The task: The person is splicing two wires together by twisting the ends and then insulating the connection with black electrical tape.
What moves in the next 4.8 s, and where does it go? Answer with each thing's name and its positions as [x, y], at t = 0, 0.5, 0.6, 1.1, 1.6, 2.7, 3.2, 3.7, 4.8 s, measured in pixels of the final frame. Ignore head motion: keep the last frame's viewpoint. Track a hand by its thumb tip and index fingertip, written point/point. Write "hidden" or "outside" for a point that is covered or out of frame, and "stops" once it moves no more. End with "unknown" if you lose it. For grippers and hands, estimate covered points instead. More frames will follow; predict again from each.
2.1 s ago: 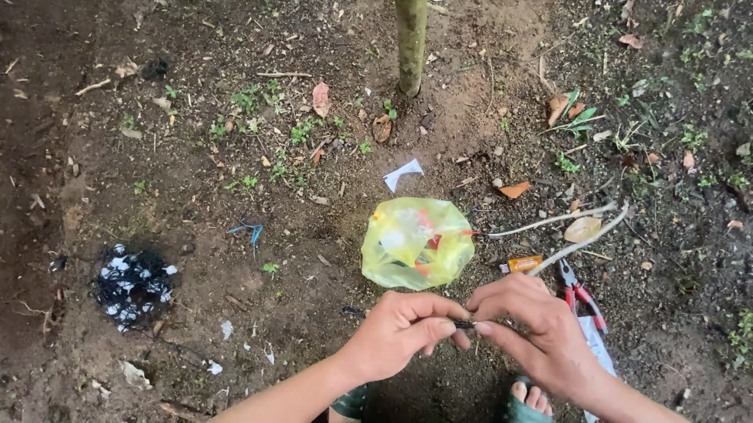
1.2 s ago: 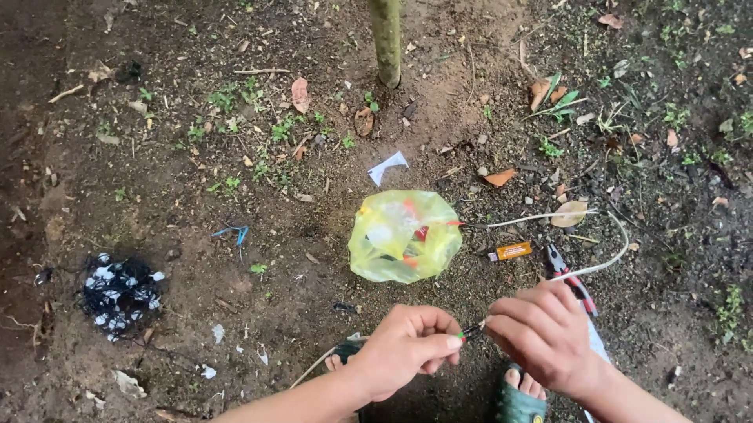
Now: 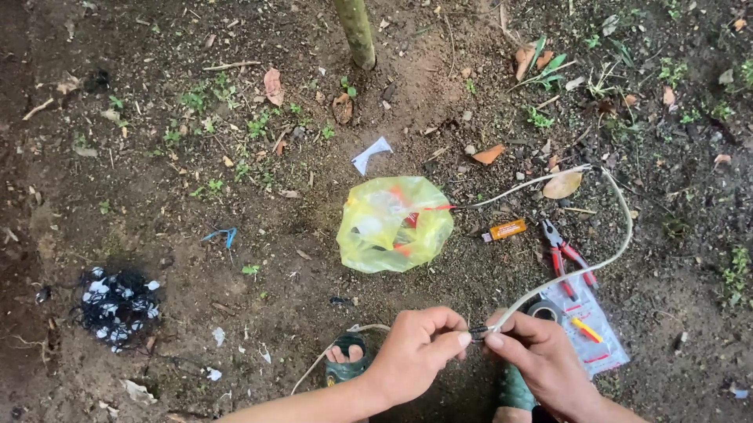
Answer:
white electrical cable with spliced red and green wires: [481, 331] [482, 333] [483, 332] [482, 334] [478, 334] [480, 331] [475, 329] [477, 330] [474, 349]
left hand: [468, 337]/[464, 350] [471, 339]/[465, 349] [472, 341]/[466, 349] [472, 341]/[468, 347] [471, 342]/[467, 347] [474, 344]/[470, 345] [469, 342]/[466, 338] [467, 345]/[466, 343] [470, 362]/[469, 364]
right hand: [488, 337]/[484, 345] [487, 349]/[485, 345] [487, 349]/[485, 346] [492, 350]/[494, 346] [481, 346]/[479, 347] [489, 333]/[494, 333] [488, 336]/[495, 332] [493, 330]/[497, 314] [483, 355]/[477, 344]

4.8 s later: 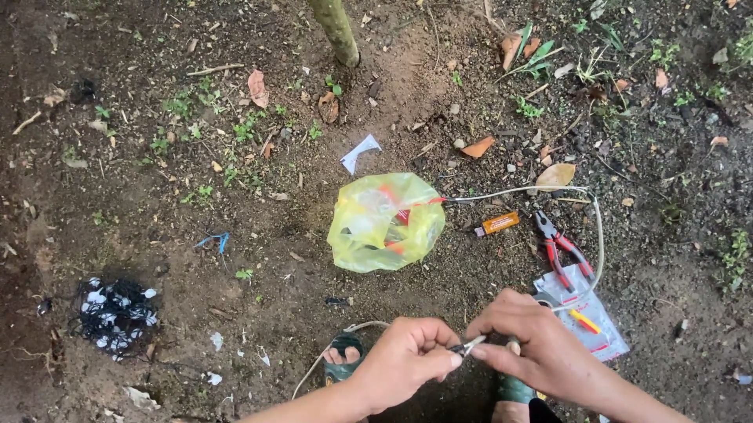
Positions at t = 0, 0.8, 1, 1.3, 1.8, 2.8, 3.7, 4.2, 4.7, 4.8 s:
left hand: [461, 361]/[459, 362] [460, 371]/[459, 374] [462, 371]/[456, 375] [460, 368]/[456, 373] [461, 364]/[463, 362] [454, 352]/[457, 342] [460, 349]/[460, 350] [463, 353]/[466, 357] [466, 360]/[467, 365] [465, 365]/[466, 372]
right hand: [470, 354]/[465, 343] [479, 360]/[478, 364] [477, 360]/[478, 364] [478, 357]/[479, 363] [478, 353]/[482, 359] [482, 347]/[485, 350] [476, 348]/[483, 349] [471, 348]/[478, 347] [477, 354]/[475, 349] [475, 356]/[478, 353]

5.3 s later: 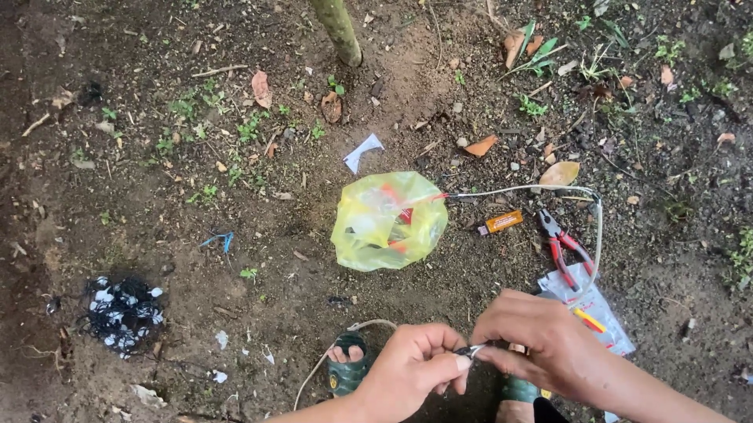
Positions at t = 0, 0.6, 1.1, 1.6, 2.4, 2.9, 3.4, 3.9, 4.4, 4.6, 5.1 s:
white electrical cable with spliced red and green wires: [466, 350] [457, 323] [458, 320] [461, 331] [475, 340] [480, 337] [480, 338] [475, 340] [474, 339] [474, 337] [475, 330]
left hand: [468, 361]/[467, 369] [458, 333]/[460, 333] [446, 336]/[441, 325] [450, 345]/[447, 354] [465, 358]/[461, 360] [473, 359]/[469, 357] [474, 362]/[470, 360] [470, 358]/[463, 359] [470, 356]/[461, 352] [467, 349]/[462, 349] [473, 347]/[468, 357]
right hand: [476, 356]/[475, 346] [466, 325]/[467, 315] [469, 324]/[470, 311] [470, 330]/[473, 321] [474, 354]/[484, 345] [483, 347]/[493, 353] [485, 345]/[495, 353] [478, 353]/[481, 349] [474, 350]/[477, 359] [475, 347]/[479, 355] [479, 335]/[489, 349]

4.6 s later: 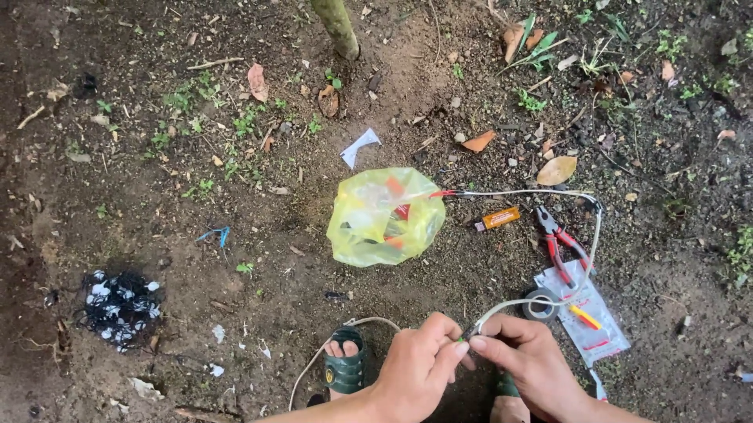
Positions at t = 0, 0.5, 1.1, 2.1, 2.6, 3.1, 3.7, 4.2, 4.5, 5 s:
white electrical cable with spliced red and green wires: [471, 333] [472, 326] [483, 295] [494, 320] [490, 296] [475, 314] [453, 324] [453, 329] [454, 326] [456, 334]
left hand: [463, 344]/[458, 344] [469, 343]/[464, 352] [435, 336]/[441, 338] [462, 374]/[462, 394] [432, 321]/[423, 336] [439, 325]/[442, 316] [434, 324]/[433, 327] [446, 328]/[437, 331] [446, 325]/[437, 327] [442, 336]/[435, 338]
right hand: [472, 342]/[475, 351] [476, 331]/[486, 345] [488, 305]/[483, 307] [506, 330]/[486, 288] [489, 319]/[482, 288] [483, 323]/[479, 322] [458, 335]/[460, 330] [453, 337]/[463, 338] [457, 335]/[454, 327] [457, 336]/[458, 340]

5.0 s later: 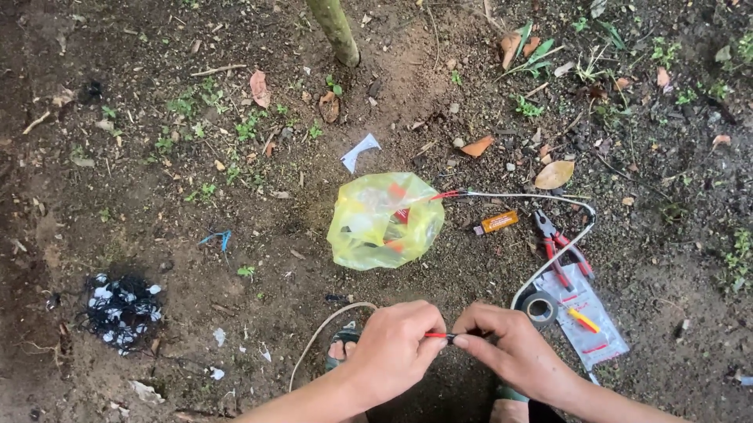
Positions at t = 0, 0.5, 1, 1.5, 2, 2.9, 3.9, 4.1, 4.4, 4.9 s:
white electrical cable with spliced red and green wires: [452, 337] [442, 350] [428, 313] [425, 311] [425, 307] [420, 295] [475, 303] [479, 307] [489, 318] [494, 336]
roll of black electrical tape: [539, 308] [539, 308] [539, 308] [539, 308] [537, 306] [535, 311] [466, 344] [469, 348] [476, 356] [469, 352]
left hand: [439, 339]/[431, 341] [429, 348]/[423, 354] [418, 318]/[408, 321] [414, 314]/[407, 318] [414, 312]/[407, 316] [411, 301]/[407, 304] [456, 334]/[469, 316] [459, 333]/[470, 314] [466, 337]/[478, 326] [460, 334]/[471, 327]
right hand: [453, 339]/[454, 343] [439, 351]/[449, 351] [581, 264]/[579, 255] [563, 259]/[562, 257] [536, 301]/[546, 303] [537, 301]/[547, 309] [482, 348]/[482, 350] [491, 342]/[487, 344] [506, 343]/[500, 340] [512, 332]/[517, 305]

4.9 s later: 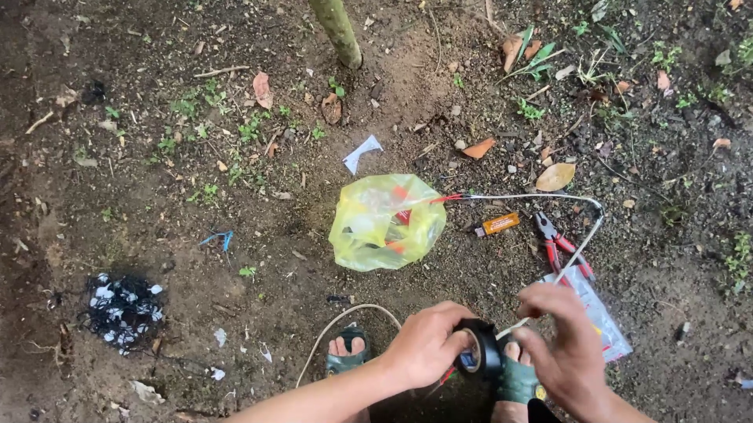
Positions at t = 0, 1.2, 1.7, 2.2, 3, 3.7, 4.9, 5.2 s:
white electrical cable with spliced red and green wires: [500, 335] [489, 365] [446, 345] [447, 343] [431, 314] [444, 314] [453, 320] [454, 322]
roll of black electrical tape: [476, 349] [583, 318] [528, 361] [478, 373] [449, 336] [443, 318] [453, 306] [451, 308]
left hand: [465, 334]/[476, 327] [486, 384]/[484, 373] [439, 365]/[449, 332] [438, 352]/[436, 343] [421, 316]/[427, 314] [431, 320]/[444, 297] [439, 328]/[449, 301] [440, 329]/[449, 300]
right hand: [518, 330]/[522, 304] [617, 325]/[611, 318] [541, 355]/[534, 355] [470, 363]/[474, 368] [451, 342]/[451, 342] [447, 333]/[446, 325] [458, 339]/[456, 330] [463, 343]/[457, 331]

